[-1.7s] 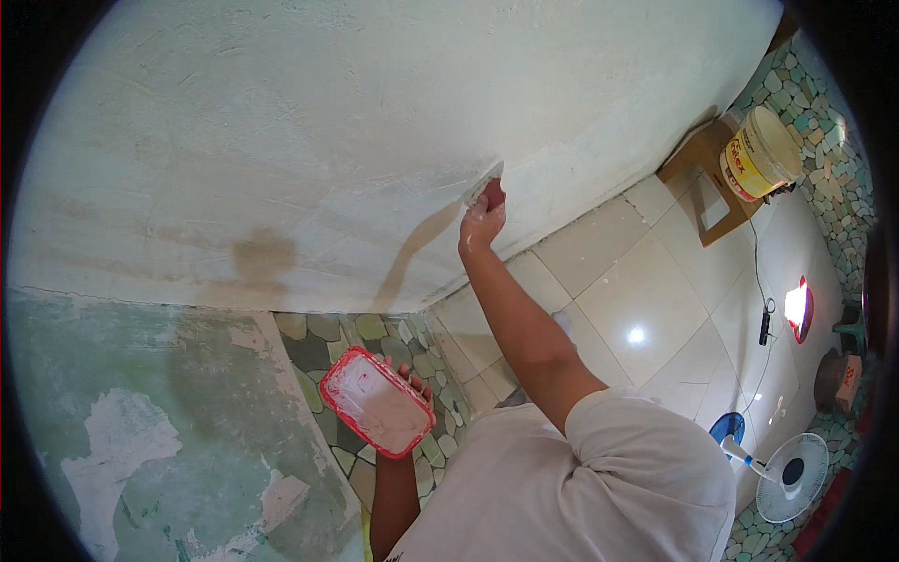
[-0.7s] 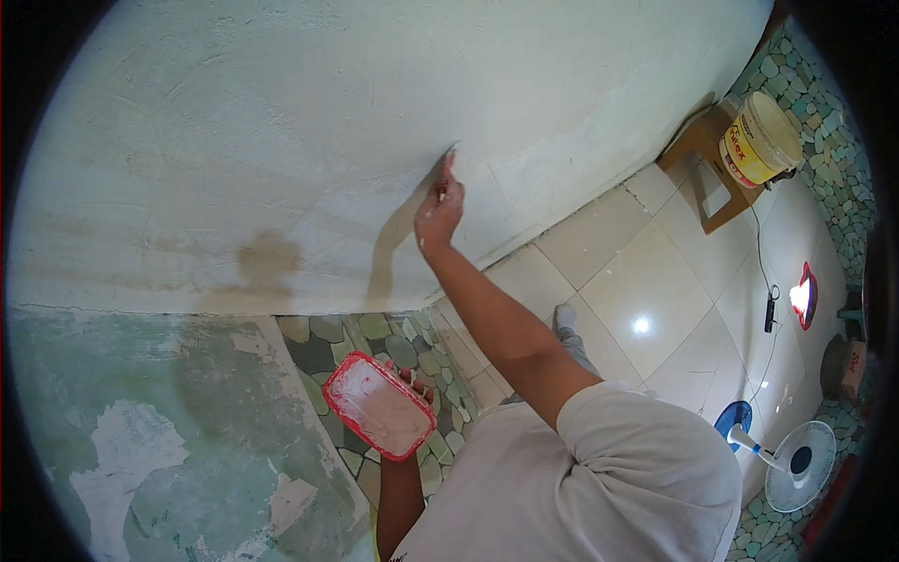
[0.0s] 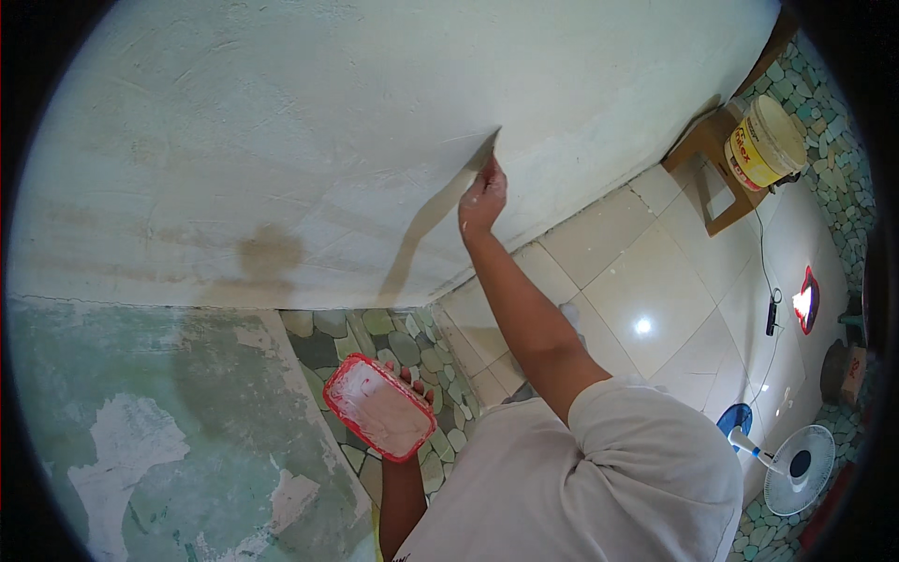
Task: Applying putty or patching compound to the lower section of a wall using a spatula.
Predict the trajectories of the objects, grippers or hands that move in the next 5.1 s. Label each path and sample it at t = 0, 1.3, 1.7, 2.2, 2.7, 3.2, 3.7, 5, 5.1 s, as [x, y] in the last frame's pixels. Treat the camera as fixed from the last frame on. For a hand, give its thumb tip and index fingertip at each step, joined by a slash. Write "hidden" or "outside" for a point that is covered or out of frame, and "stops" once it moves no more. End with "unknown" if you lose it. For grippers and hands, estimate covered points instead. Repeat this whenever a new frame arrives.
red putty spatula: [493, 153] [492, 172] [406, 191] [421, 176] [484, 175] [451, 176] [443, 170] [470, 146] [432, 152]
left hand: [351, 402]/[388, 363] [351, 406]/[390, 365] [349, 406]/[387, 366] [344, 415]/[382, 373] [344, 416]/[383, 372] [346, 412]/[388, 367] [348, 410]/[389, 368] [344, 423]/[382, 378] [346, 419]/[385, 375]
right hand: [479, 175]/[487, 155] [479, 198]/[485, 177] [411, 219]/[411, 195] [409, 206]/[416, 179] [477, 197]/[484, 178] [450, 202]/[450, 182] [430, 193]/[440, 174] [457, 174]/[465, 156] [421, 175]/[428, 156]

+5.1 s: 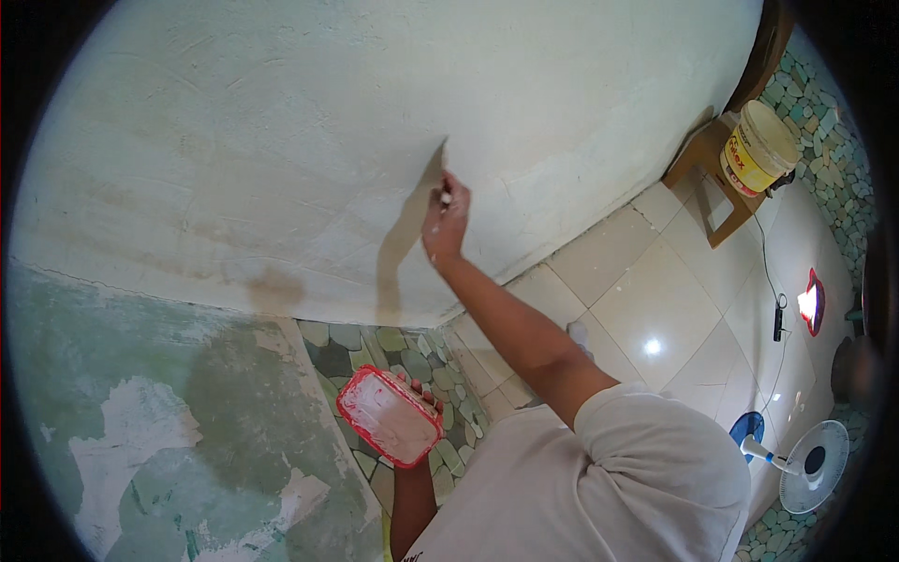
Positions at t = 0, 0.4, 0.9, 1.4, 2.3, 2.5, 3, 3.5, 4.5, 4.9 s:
red putty spatula: [445, 167] [408, 263] [398, 359] [396, 361] [406, 367] [409, 357] [411, 361] [426, 337] [438, 299] [416, 237]
red rectangular putty tub: [389, 416] [397, 399] [423, 352] [415, 357] [427, 357] [428, 354] [428, 355] [424, 352] [436, 327] [425, 309]
left hand: [361, 418]/[400, 375] [372, 400]/[398, 366] [368, 370]/[403, 319] [358, 376]/[386, 324] [373, 378]/[404, 326] [378, 377]/[411, 324] [374, 374]/[409, 319] [381, 367]/[410, 321] [383, 347]/[415, 297] [381, 335]/[401, 290]
right hand: [436, 188]/[442, 170] [417, 279]/[409, 264] [424, 360]/[411, 351] [427, 363]/[423, 353] [428, 378]/[424, 368] [431, 361]/[428, 360] [429, 366]/[424, 367] [439, 337]/[430, 327] [456, 304]/[445, 287] [424, 241]/[418, 238]

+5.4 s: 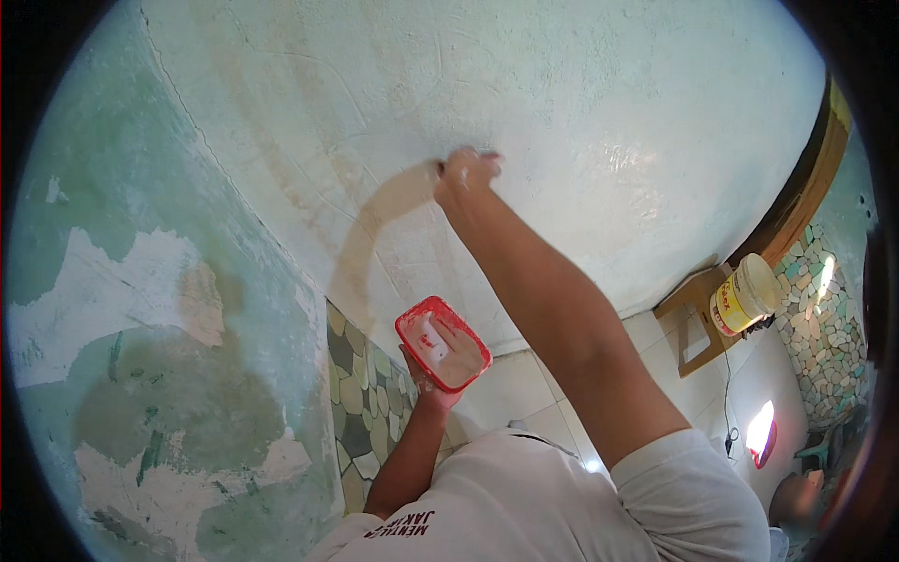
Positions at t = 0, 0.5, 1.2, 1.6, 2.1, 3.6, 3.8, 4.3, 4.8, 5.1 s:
red putty spatula: [469, 160] [447, 106] [429, 112] [472, 95] [488, 100] [470, 185] [450, 150] [476, 90] [438, 168] [376, 81]
red rectangular putty tub: [442, 344] [431, 355] [409, 369] [419, 364] [435, 356] [415, 368] stops
left hand: [410, 342]/[431, 317] [400, 352]/[423, 328] [391, 362]/[408, 343] [393, 363]/[415, 342] [393, 366]/[417, 342] [394, 369]/[423, 347] [398, 366]/[427, 344] [395, 360]/[426, 341] [389, 368]/[420, 347] [395, 363]/[423, 342]
right hand: [460, 148]/[479, 151] [446, 94]/[446, 91] [453, 91]/[459, 95] [481, 89]/[472, 88] [444, 103]/[451, 101] [479, 165]/[479, 165] [474, 115]/[476, 118] [480, 86]/[477, 84] [445, 150]/[448, 151] [387, 68]/[390, 73]

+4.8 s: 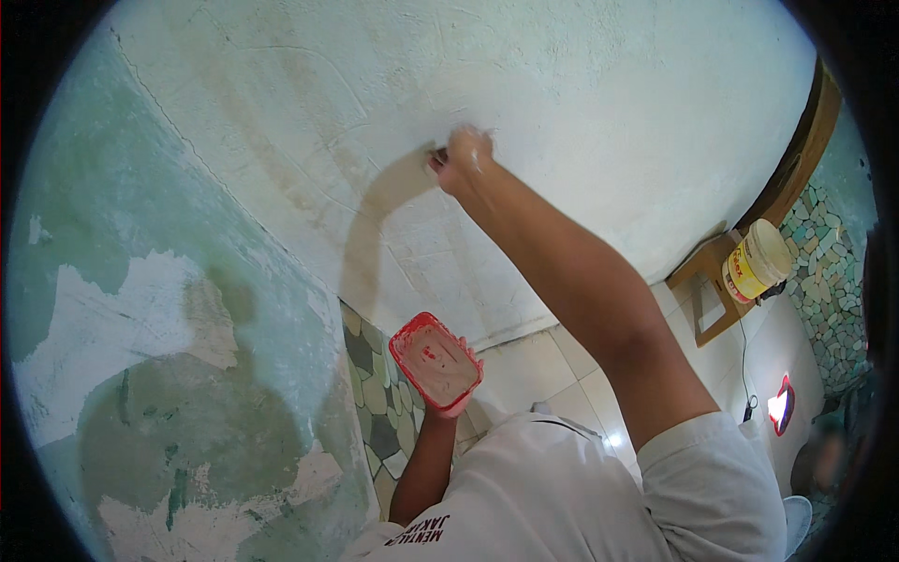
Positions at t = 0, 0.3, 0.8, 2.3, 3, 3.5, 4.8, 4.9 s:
red putty spatula: [447, 152] [375, 66] [520, 302] [733, 319] [712, 328] [715, 322] [770, 242] [778, 242]
red rectangular putty tub: [435, 361] [436, 358] [464, 361] [667, 333] [658, 340] [686, 327] [752, 253] [751, 254]
left hand: [414, 362]/[444, 338] [419, 356]/[447, 333] [445, 347]/[480, 336] [633, 315]/[664, 301] [630, 318]/[661, 306] [658, 309]/[686, 301] [739, 236]/[756, 237] [733, 239]/[755, 237]
right hand: [453, 133]/[456, 133] [386, 52]/[389, 57] [533, 315]/[523, 308] [741, 328]/[733, 322] [724, 336]/[716, 322] [718, 331]/[715, 320] [776, 249]/[769, 246] [783, 246]/[778, 240]

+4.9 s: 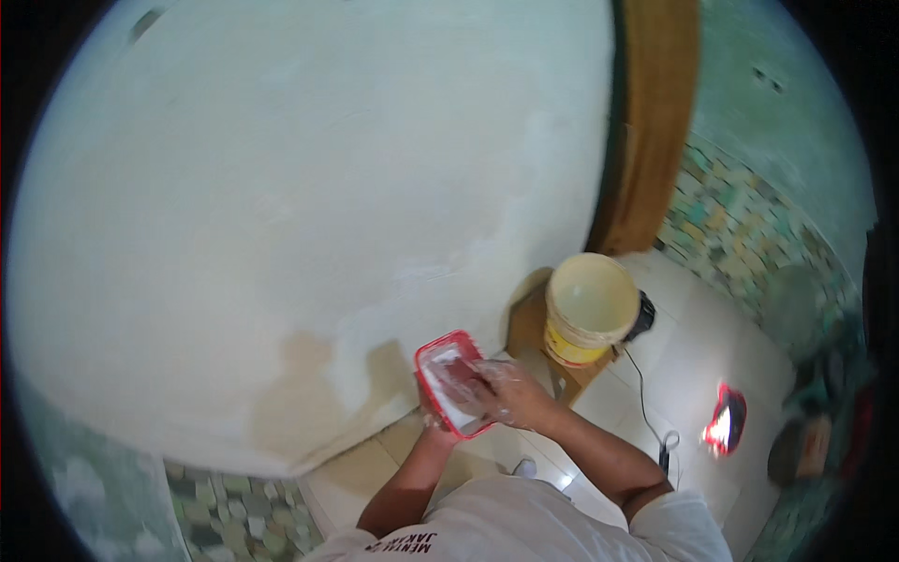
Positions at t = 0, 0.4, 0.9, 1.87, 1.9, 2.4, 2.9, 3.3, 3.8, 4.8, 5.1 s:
red putty spatula: [458, 382] [436, 386] [375, 397] [351, 395] [352, 390] [364, 338] [327, 311] [305, 206] [304, 252] [275, 239] [269, 176]
red rectangular putty tub: [458, 384] [447, 385] [388, 409] [360, 405] [359, 402] [348, 369] [317, 343] [305, 324] [304, 308] [286, 384] [286, 391]
left hand: [414, 373]/[465, 355] [389, 383]/[443, 353] [330, 419]/[374, 374] [310, 417]/[347, 378] [310, 412]/[348, 372] [307, 382]/[343, 340] [282, 343]/[320, 311] [275, 329]/[302, 302] [273, 306]/[304, 281] [281, 382]/[295, 363] [282, 386]/[297, 366]
right hand: [472, 385]/[470, 373] [457, 387]/[450, 374] [389, 396]/[384, 398] [360, 397]/[354, 398] [361, 387]/[355, 388] [375, 343]/[369, 337] [340, 313]/[338, 303] [321, 208]/[319, 206] [318, 251]/[317, 248] [303, 258]/[275, 242] [296, 194]/[267, 180]

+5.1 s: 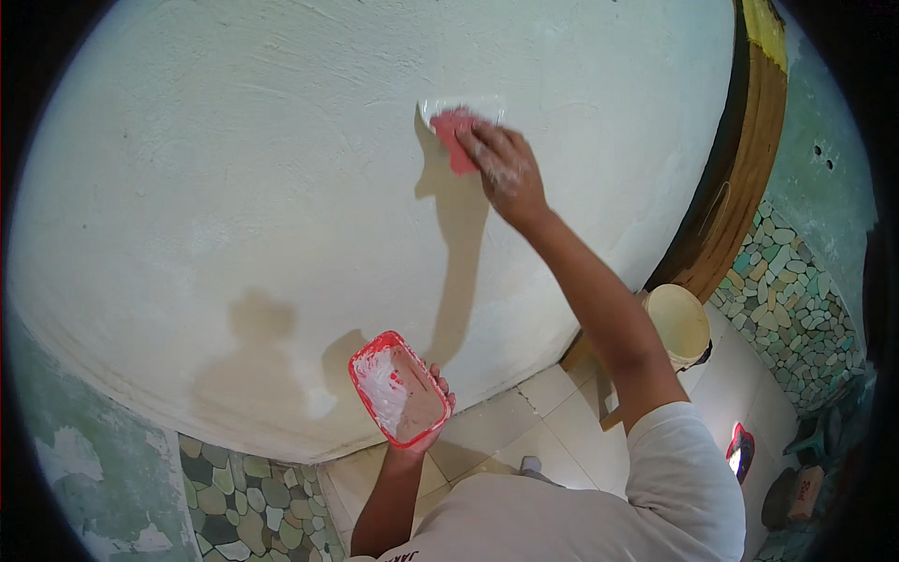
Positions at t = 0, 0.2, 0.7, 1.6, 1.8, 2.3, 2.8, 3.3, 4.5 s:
red putty spatula: [459, 128] [458, 199] [509, 148] [527, 173] [443, 176] [485, 133] [450, 219] [446, 263] [463, 205]
red rectangular putty tub: [400, 389] [397, 390] [389, 401] [343, 435] stops
left hand: [395, 382]/[420, 360] [392, 382]/[418, 360] [377, 390]/[417, 364] [326, 439]/[361, 403] [325, 441]/[362, 408] [316, 448]/[358, 405] [320, 453]/[361, 404] [318, 437]/[360, 402] [316, 445]/[360, 404]
right hand: [483, 160]/[463, 131] [476, 224]/[461, 201] [526, 160]/[511, 131] [528, 168]/[528, 146] [445, 212]/[447, 176] [504, 164]/[495, 135] [477, 242]/[450, 228] [465, 281]/[444, 269] [487, 233]/[471, 216]

